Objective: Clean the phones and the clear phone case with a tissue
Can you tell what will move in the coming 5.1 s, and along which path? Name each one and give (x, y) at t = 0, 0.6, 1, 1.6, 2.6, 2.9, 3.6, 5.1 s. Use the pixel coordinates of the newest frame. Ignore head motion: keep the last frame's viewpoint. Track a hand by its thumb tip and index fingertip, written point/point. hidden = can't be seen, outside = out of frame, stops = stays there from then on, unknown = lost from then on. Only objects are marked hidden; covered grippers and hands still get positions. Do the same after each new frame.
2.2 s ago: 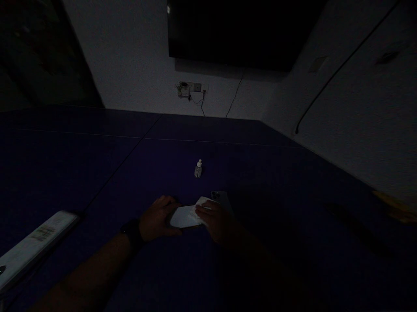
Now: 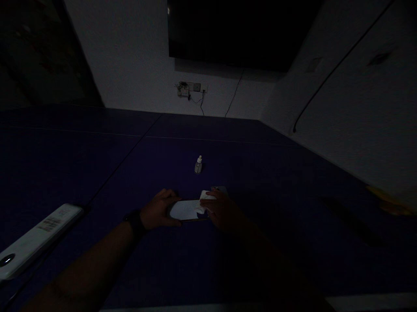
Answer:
white tissue: (205, 201) (200, 201) (201, 205) (202, 204) (194, 203) (193, 205) (204, 203) (197, 203)
left hand: (181, 227)/(185, 202) (182, 227)/(185, 202) (181, 227)/(184, 201) (177, 231)/(176, 203) stops
right hand: (207, 211)/(197, 208) (201, 211)/(192, 205) (205, 218)/(195, 212) (211, 219)/(195, 210) (199, 211)/(191, 210) (198, 211)/(190, 211) (206, 207)/(203, 211) (200, 206)/(194, 208)

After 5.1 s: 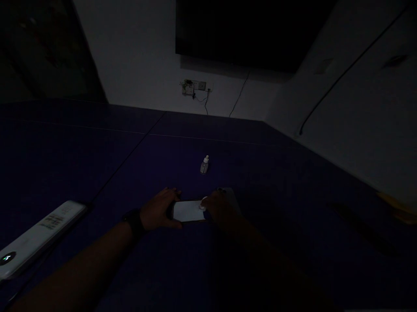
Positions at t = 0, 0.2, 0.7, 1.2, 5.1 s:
white tissue: (203, 205) (199, 215) (203, 218) (207, 214) (180, 205)
right hand: (206, 208)/(200, 210) (202, 215)/(196, 218) (204, 218)/(199, 222) (208, 215)/(205, 221) (180, 215)/(174, 215)

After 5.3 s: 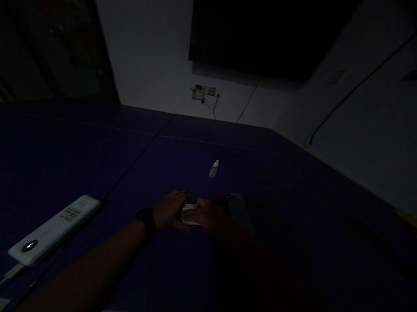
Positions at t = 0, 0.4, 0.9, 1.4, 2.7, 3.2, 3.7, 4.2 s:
white tissue: (188, 210) (189, 211) (188, 216) (192, 214) (194, 218) (190, 207) (193, 206) (188, 207)
right hand: (191, 221)/(185, 224) (190, 221)/(185, 223) (192, 222)/(184, 225) (194, 220)/(187, 222) (194, 223)/(188, 228) (192, 215)/(187, 212) (195, 215)/(190, 211) (193, 216)/(187, 213)

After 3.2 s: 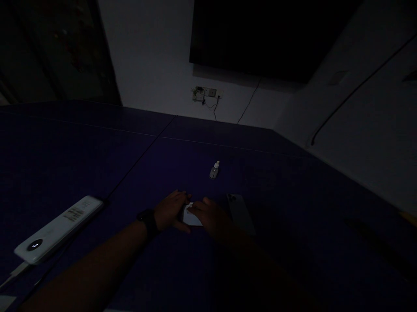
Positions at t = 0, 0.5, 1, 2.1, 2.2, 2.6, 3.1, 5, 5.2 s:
white tissue: (191, 207) (194, 207) (189, 208) (201, 211) (200, 207) (201, 207) (199, 208) hidden (212, 215)
right hand: (193, 216)/(188, 213) (196, 216)/(191, 211) (193, 216)/(187, 213) (204, 216)/(195, 216) (203, 215)/(196, 213) (206, 213)/(197, 212) (208, 215)/(197, 213) unknown

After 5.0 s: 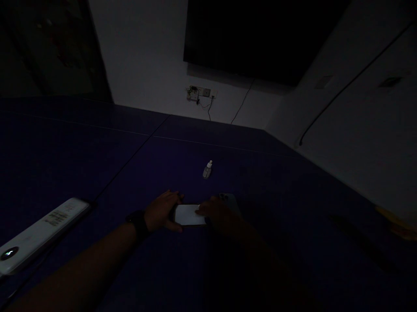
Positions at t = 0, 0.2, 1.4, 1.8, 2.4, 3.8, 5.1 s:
white tissue: hidden (204, 215) (188, 219) (184, 223) (189, 218) (179, 220) (188, 225)
left hand: (182, 237)/(182, 208) (183, 236)/(182, 208) (182, 234)/(182, 208) (183, 234)/(183, 207) (183, 233)/(185, 201) stops

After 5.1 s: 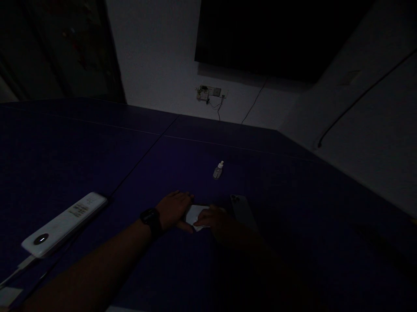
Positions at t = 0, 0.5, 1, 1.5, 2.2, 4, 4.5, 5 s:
white tissue: (199, 225) (217, 225) (204, 225) (191, 222) (202, 221) (213, 220) (207, 217) (200, 210)
left hand: (192, 231)/(194, 200) (193, 233)/(195, 200) (193, 233)/(195, 200) (193, 236)/(193, 206) (193, 238)/(192, 208) (192, 235)/(191, 207) (192, 236)/(192, 207) (193, 236)/(195, 203)
right hand: (206, 227)/(194, 231) (222, 225)/(213, 230) (210, 226)/(198, 230) (195, 227)/(186, 227) (205, 223)/(195, 226) (216, 220)/(208, 223) (216, 218)/(206, 221) (201, 216)/(193, 215)

